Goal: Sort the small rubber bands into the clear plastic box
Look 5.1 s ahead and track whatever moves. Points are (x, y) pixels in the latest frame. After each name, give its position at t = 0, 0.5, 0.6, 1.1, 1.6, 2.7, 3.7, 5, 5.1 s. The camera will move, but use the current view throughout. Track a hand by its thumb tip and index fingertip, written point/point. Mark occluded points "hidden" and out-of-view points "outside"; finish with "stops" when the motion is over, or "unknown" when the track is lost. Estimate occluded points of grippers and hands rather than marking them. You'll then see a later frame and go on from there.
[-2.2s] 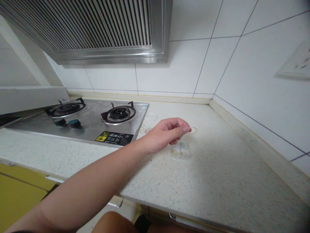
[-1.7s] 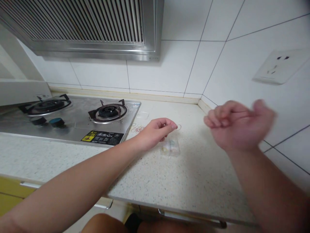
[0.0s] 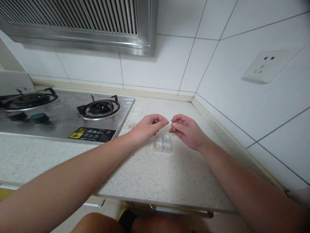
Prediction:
pale yellow rubber band: (170, 124) (171, 123) (172, 123) (176, 121) (177, 121) (170, 127) (171, 128) (177, 129) (177, 128)
left hand: (171, 120)/(166, 127) (171, 122)/(167, 128) (171, 122)/(167, 128) (171, 123)/(168, 128) (171, 124)/(168, 128) (171, 127)/(167, 129) (171, 127)/(166, 131) (152, 114)/(151, 119) (146, 114)/(146, 117)
right hand: (172, 123)/(173, 121) (171, 123)/(172, 124) (172, 122)/(173, 124) (174, 119)/(176, 122) (174, 121)/(173, 124) (170, 128)/(171, 130) (171, 129)/(173, 130) (177, 127)/(178, 131) (177, 126)/(178, 130)

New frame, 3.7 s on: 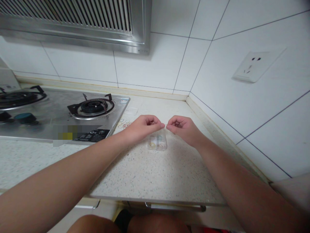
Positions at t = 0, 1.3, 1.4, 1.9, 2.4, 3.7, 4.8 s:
pale yellow rubber band: (166, 126) (172, 127) (172, 127) (172, 128) (172, 128) (172, 127) (163, 125)
yellow rubber band: hidden hidden hidden hidden (133, 125) (158, 127) (161, 125)
left hand: (165, 125)/(161, 130) (146, 113)/(146, 118) (141, 113)/(140, 116) (128, 121)/(129, 121) (131, 127)/(131, 128) (157, 126)/(155, 126) (161, 124)/(160, 126)
right hand: (165, 127)/(167, 129) (171, 125)/(172, 130) (172, 125)/(173, 129) (172, 126)/(174, 130) (172, 126)/(174, 130) (172, 125)/(173, 129) (164, 126)/(164, 128)

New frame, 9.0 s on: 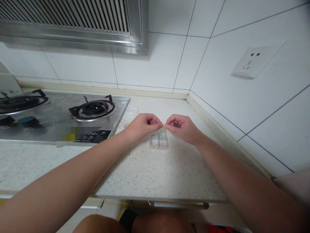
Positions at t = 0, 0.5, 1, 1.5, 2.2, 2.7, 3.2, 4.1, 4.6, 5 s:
left hand: (163, 125)/(161, 127) (165, 126)/(160, 126) (164, 125)/(161, 127) (163, 125)/(162, 126) (164, 124)/(162, 126) (163, 124)/(162, 126) (162, 118)/(163, 130) (166, 123)/(160, 134) (165, 123)/(161, 133) (164, 125)/(161, 130)

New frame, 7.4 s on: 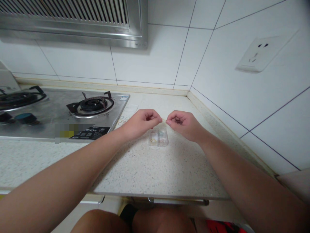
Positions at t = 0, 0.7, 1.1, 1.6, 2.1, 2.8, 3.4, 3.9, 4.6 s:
pale yellow rubber band: (166, 121) (168, 121) (168, 121) (166, 120) (166, 119) (165, 120) (165, 120) (162, 126) (153, 138)
yellow rubber band: (163, 121) (163, 121) (164, 121) (164, 120) (164, 119) (163, 120) (164, 120) (162, 126) (153, 139)
left hand: (162, 120)/(161, 124) (160, 121)/(159, 123) (161, 121)/(160, 124) (163, 120)/(161, 123) (163, 120)/(161, 123) (163, 118)/(161, 122) (162, 115)/(162, 123) (157, 114)/(158, 120) (155, 114)/(156, 120)
right hand: (166, 122)/(168, 124) (170, 124)/(172, 124) (169, 123)/(171, 124) (166, 121)/(168, 123) (166, 121)/(168, 123) (166, 126)/(163, 116) (166, 124)/(164, 118) (163, 128)/(162, 125) (155, 141)/(151, 137)

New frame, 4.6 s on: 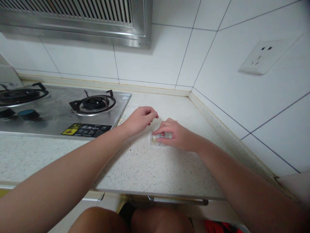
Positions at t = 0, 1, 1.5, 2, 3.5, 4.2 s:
pink rubber band: hidden hidden hidden (128, 120) (160, 115) (161, 116)
left hand: (157, 114)/(158, 119) (137, 105)/(136, 108) (125, 116)/(126, 116) (127, 120)/(126, 121) (162, 115)/(161, 118) (160, 114)/(158, 117)
right hand: (157, 140)/(153, 136) (177, 116)/(175, 117) (177, 117)/(175, 119) (177, 118)/(174, 120) (165, 115)/(162, 114) (162, 116)/(162, 119)

